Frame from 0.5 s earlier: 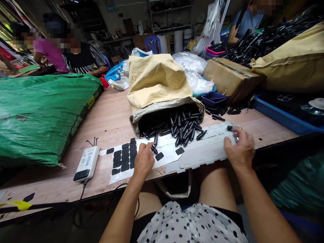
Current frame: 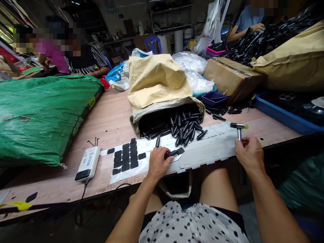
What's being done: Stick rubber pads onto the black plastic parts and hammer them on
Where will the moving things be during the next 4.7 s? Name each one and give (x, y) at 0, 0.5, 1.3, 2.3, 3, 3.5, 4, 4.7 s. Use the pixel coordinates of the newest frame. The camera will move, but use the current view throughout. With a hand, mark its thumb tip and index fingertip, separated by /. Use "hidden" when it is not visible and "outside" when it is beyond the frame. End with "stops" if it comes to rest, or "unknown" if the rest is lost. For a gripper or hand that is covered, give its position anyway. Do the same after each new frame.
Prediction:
small hammer with black grip and yellow-green tip: (240, 146) (189, 161) (191, 160) (234, 147) stops
right hand: (235, 140)/(238, 139) (190, 162)/(182, 151) (194, 158)/(186, 146) (177, 155)/(178, 156) (176, 157)/(177, 158) (175, 158)/(179, 162) (174, 158)/(179, 160) (174, 159)/(176, 158)

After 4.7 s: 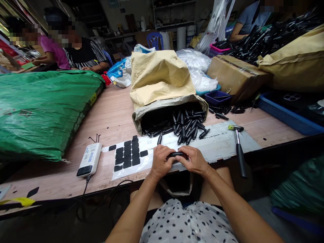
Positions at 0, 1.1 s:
left hand: (175, 156)/(176, 153) (181, 181)/(183, 176)
right hand: (176, 157)/(179, 156) (189, 149)/(187, 148)

